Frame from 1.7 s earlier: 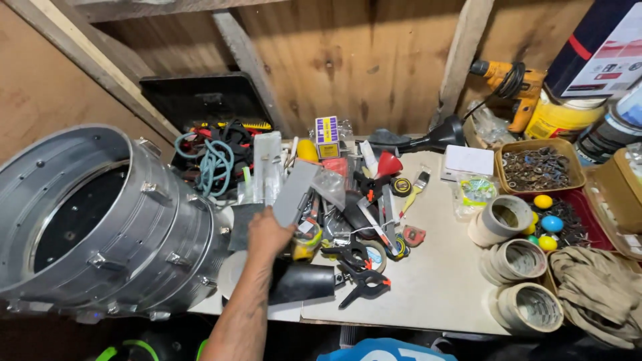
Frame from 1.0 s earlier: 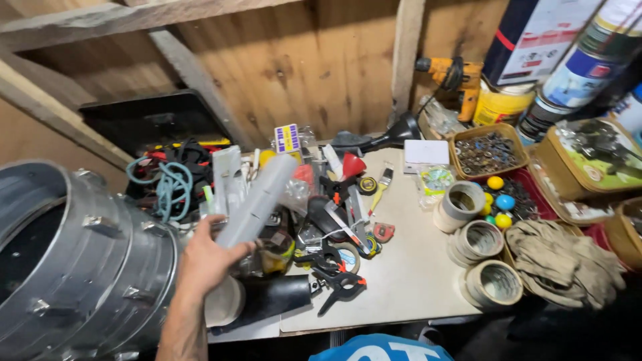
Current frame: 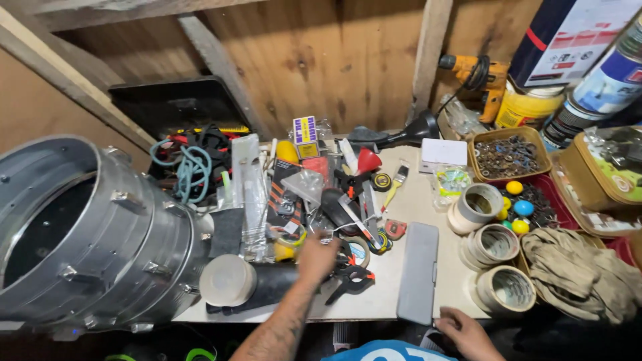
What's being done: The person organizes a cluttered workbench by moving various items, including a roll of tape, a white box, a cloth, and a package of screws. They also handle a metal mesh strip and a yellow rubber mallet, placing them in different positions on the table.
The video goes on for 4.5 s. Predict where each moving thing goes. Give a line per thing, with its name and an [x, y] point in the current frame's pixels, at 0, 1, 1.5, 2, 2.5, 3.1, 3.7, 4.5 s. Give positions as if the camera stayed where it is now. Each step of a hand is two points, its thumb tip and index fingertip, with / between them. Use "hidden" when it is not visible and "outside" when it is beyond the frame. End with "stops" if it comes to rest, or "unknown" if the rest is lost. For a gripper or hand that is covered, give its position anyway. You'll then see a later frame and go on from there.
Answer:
black and orange tool blister pack: [286, 199] [275, 199] [282, 209] [412, 269] [418, 269] [422, 276] stops
yellow-green packet of screws: [290, 236] [290, 236] [290, 236] [290, 236] [290, 236] [349, 236] [379, 256] [377, 255]
left hand: [335, 241]/[328, 236] [262, 197]/[265, 195] [269, 198]/[272, 191] [393, 296]/[397, 291] [327, 255]/[321, 248] [342, 244]/[334, 230] [361, 242]/[363, 240] [353, 233]/[357, 232]
right hand: [436, 322]/[438, 310] [449, 332]/[452, 324] [437, 311]/[436, 307] [429, 266]/[432, 250] [436, 289]/[437, 272] [392, 257]/[387, 252] [398, 246]/[391, 242] [406, 247]/[398, 250]

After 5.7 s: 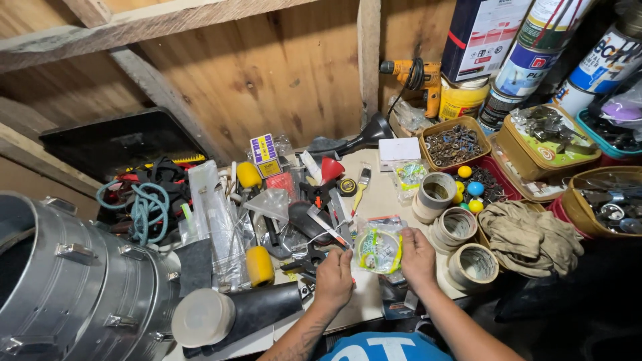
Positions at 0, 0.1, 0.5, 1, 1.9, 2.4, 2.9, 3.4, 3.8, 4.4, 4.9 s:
yellow-green packet of screws: [379, 252] [378, 252] [375, 262] [377, 266] [352, 228] [409, 172] stops
left hand: [348, 253]/[345, 264] [347, 254]/[346, 267] [352, 242]/[356, 257] [351, 249]/[350, 260] [328, 218]/[328, 226] [388, 165]/[387, 174] [354, 263]/[354, 263] [277, 294]/[277, 291] [276, 288]/[277, 287] [275, 263]/[272, 262] [287, 205]/[268, 198]
right hand: [407, 231]/[399, 237] [406, 231]/[398, 236] [395, 237]/[386, 241] [397, 239]/[392, 239] [408, 279]/[412, 291] unknown

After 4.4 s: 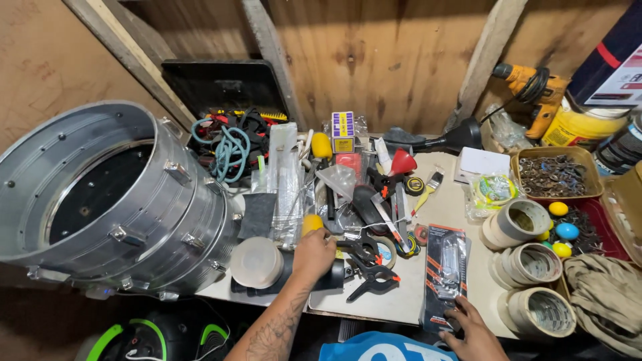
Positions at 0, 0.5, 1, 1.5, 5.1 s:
small clear plastic bag: [338, 179] [340, 178] [381, 166] [464, 209] [473, 203]
left hand: [333, 239]/[329, 237] [357, 188]/[339, 176] [388, 148]/[384, 141] [486, 191]/[468, 188] [314, 183]/[306, 186]
right hand: [442, 334]/[445, 312] [443, 335]/[445, 314] [470, 341]/[472, 327] outside/[489, 354] unknown

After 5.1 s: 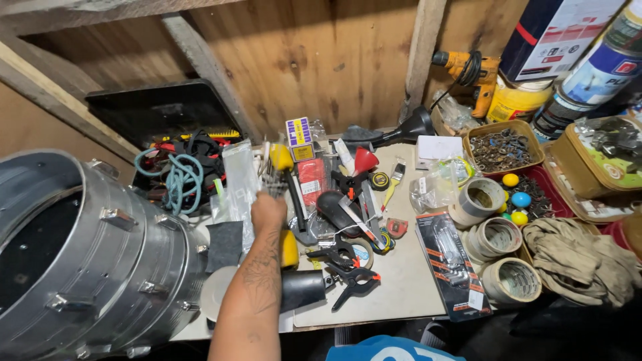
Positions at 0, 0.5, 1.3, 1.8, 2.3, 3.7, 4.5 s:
metal snare wire strip: [272, 186] [278, 183] [357, 212] [438, 228] [486, 200] [506, 259] [494, 257]
black oval sanding block: [337, 212] [337, 212] [337, 212] [337, 212] [337, 212] [337, 212] [353, 213]
left hand: [276, 199]/[269, 203] [278, 202]/[274, 205] [360, 205]/[365, 205] [437, 262]/[438, 251] [396, 235]/[424, 240] [333, 225]/[316, 225] [330, 227]/[322, 225]

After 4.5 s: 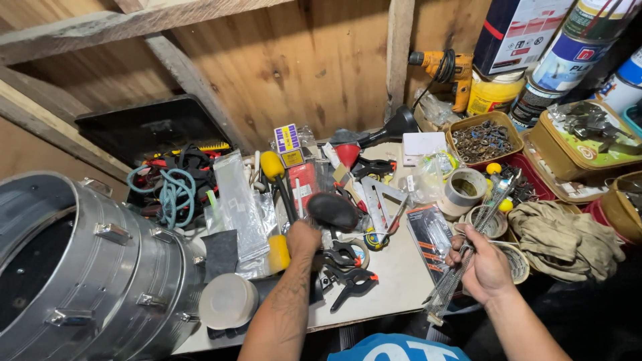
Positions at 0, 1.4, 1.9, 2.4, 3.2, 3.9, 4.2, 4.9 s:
metal snare wire strip: [471, 244] [437, 241] [438, 243] [437, 244] [464, 196] [441, 224] [449, 229] [433, 236]
metal snare wire strip: hidden [333, 218] [317, 209] [278, 205] [382, 254] [380, 233] [353, 230] [425, 242]
black oval sanding block: [333, 212] [362, 218] stops
left hand: [319, 229]/[312, 229] [339, 252]/[335, 244] [295, 233]/[290, 222] [280, 231]/[271, 221] [349, 298]/[345, 283] [339, 273]/[333, 255] [325, 270]/[321, 251] [387, 293]/[383, 284]
right hand: [467, 226]/[458, 227] [431, 222]/[423, 222] [433, 225]/[424, 225] [431, 225]/[423, 226] [451, 181]/[444, 182] [474, 191]/[431, 203] [474, 196]/[450, 207] [441, 213]/[423, 211]

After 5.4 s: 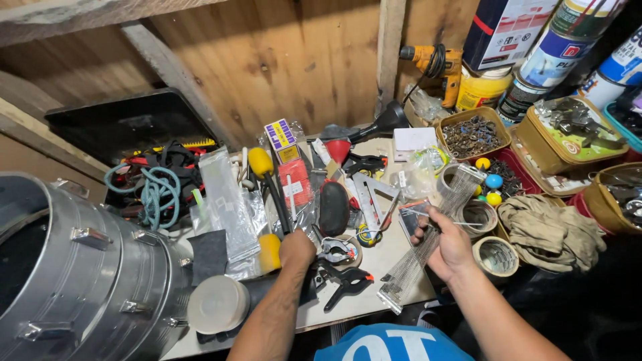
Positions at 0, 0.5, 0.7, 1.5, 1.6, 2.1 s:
metal snare wire strip: [312, 206] [310, 201] [308, 197] [290, 185] [289, 185] [388, 236]
left hand: [307, 241]/[301, 239] [309, 241]/[301, 241] [307, 237]/[305, 240] [272, 224]/[279, 218] [270, 227]/[276, 219] [341, 252]/[335, 243]
right hand: [429, 210]/[424, 211] [438, 214]/[433, 212] [437, 215]/[432, 213] [425, 214]/[423, 219] [423, 215]/[422, 217] [450, 194]/[421, 202]

